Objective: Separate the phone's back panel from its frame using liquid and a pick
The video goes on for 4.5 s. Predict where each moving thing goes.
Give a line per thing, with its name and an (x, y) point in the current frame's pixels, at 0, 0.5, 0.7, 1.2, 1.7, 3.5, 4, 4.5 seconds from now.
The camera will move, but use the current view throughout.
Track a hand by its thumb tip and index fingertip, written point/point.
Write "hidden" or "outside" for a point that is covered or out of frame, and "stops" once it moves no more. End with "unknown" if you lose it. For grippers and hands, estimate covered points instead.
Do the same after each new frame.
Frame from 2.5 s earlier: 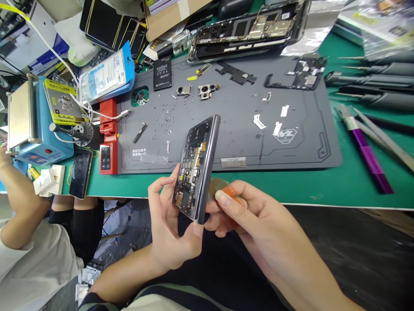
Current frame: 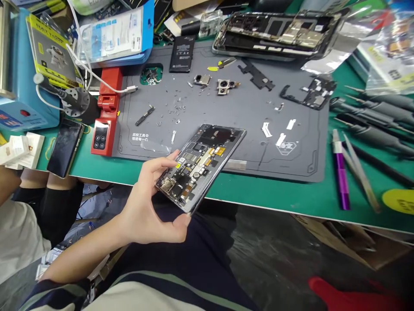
yellow squeeze bottle with needle tip: (400, 201) (316, 177) (239, 155) (228, 147) (217, 140) hidden hidden outside
left hand: (186, 224)/(176, 166) (185, 225)/(178, 164) (187, 226)/(179, 164) (189, 223)/(178, 163) (189, 223)/(178, 164) (186, 221)/(177, 165) (187, 220)/(175, 165) (197, 225)/(180, 169)

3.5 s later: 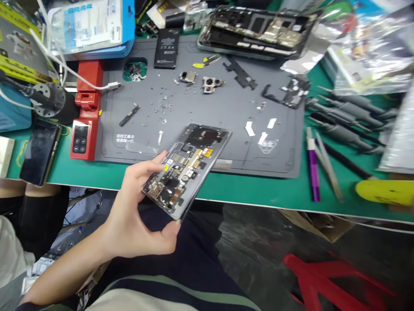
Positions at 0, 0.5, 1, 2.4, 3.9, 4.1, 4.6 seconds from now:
opened smartphone with exposed circuitry: (188, 170) (183, 169) (189, 170) (189, 162) (193, 161) (195, 165) (196, 167)
thin orange and translucent pry pick: hidden hidden hidden (219, 199) (218, 200) (223, 199) (225, 193)
yellow squeeze bottle with needle tip: hidden outside (387, 188) hidden hidden hidden hidden
left hand: (174, 228)/(161, 171) (175, 226)/(159, 171) (184, 230)/(165, 175) (188, 219)/(153, 172) (192, 217)/(165, 174) (192, 221)/(171, 175) (200, 224)/(178, 171)

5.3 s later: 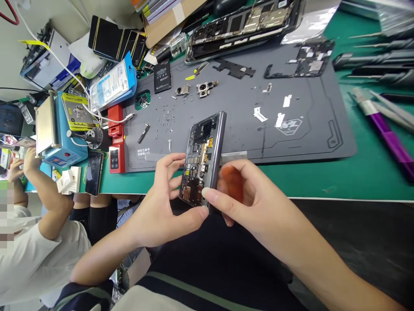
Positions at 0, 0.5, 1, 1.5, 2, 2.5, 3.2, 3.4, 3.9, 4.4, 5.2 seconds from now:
opened smartphone with exposed circuitry: (202, 162) (202, 161) (202, 163) (201, 171) (202, 181) (202, 183) (204, 185) (204, 186) (203, 185) stops
thin orange and translucent pry pick: (232, 185) (230, 184) (232, 188) (233, 193) (238, 207) (236, 203) (239, 201) (238, 198) (238, 211) (236, 201) (233, 190)
left hand: (211, 213)/(187, 158) (210, 208)/(187, 156) (210, 205)/(183, 147) (207, 227)/(181, 144) (216, 238)/(175, 148) (212, 243)/(191, 156) (212, 246)/(188, 157) (213, 247)/(189, 158) (212, 247)/(189, 158) (210, 246)/(188, 157) (215, 240)/(188, 156)
right hand: (197, 186)/(216, 181) (199, 189)/(213, 182) (218, 172)/(215, 182) (210, 180)/(214, 192) (217, 192)/(209, 174) (211, 183)/(202, 159) (212, 179)/(207, 157) (210, 177)/(207, 153) (212, 191)/(206, 163) (209, 180)/(205, 159) (205, 177)/(201, 157)

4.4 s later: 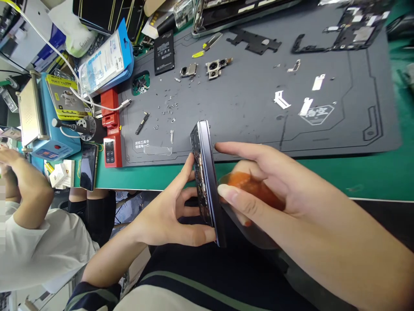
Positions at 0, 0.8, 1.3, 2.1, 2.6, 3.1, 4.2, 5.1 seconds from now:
thin orange and translucent pry pick: (250, 202) (247, 190) (246, 188) (247, 192) (238, 171) (251, 207) (247, 198) (244, 178)
left hand: (216, 250)/(191, 150) (222, 245)/(191, 149) (222, 240)/(190, 149) (220, 244)/(189, 149) (219, 250)/(191, 150) stops
right hand: (219, 178)/(211, 153) (213, 175)/(207, 150) (209, 171)/(209, 155) (205, 181)/(208, 153) (199, 169)/(214, 143) (219, 186)/(216, 178) (201, 188)/(220, 171) (210, 169)/(213, 154)

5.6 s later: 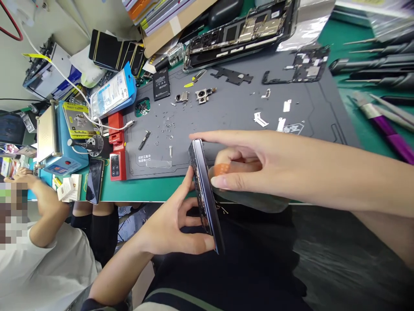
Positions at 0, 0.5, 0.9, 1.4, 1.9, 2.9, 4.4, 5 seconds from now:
thin orange and translucent pry pick: (239, 185) (237, 173) (238, 187) (235, 168) (236, 187) (233, 163) (238, 182) (242, 196)
right hand: (205, 175)/(189, 137) (203, 168)/(188, 143) (200, 177)/(189, 140) (198, 162)/(187, 143) (198, 178)/(189, 138) (195, 155)/(187, 147) (204, 164)/(195, 140) (205, 184)/(195, 140)

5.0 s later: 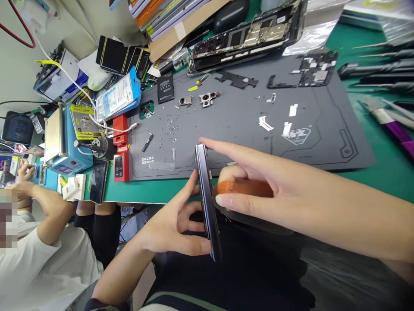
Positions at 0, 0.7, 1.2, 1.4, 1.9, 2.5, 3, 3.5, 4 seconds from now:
thin orange and translucent pry pick: (246, 200) (245, 193) (242, 177) (242, 177) (241, 180) (239, 169) (240, 177) (243, 196) (242, 187)
left hand: (218, 261)/(197, 169) (222, 262)/(198, 168) (223, 264)/(198, 167) (224, 263)/(198, 166) (224, 263)/(198, 166) (228, 258)/(198, 166) (228, 258)/(195, 166) (227, 259)/(196, 166) (223, 259)/(195, 166)
right hand: (208, 187)/(198, 143) (206, 180)/(198, 142) (202, 166)/(193, 145) (203, 167)/(196, 144) (201, 167)/(195, 145) (210, 161)/(196, 148) (212, 167)/(196, 145) (214, 176)/(201, 151) (207, 174)/(198, 138)

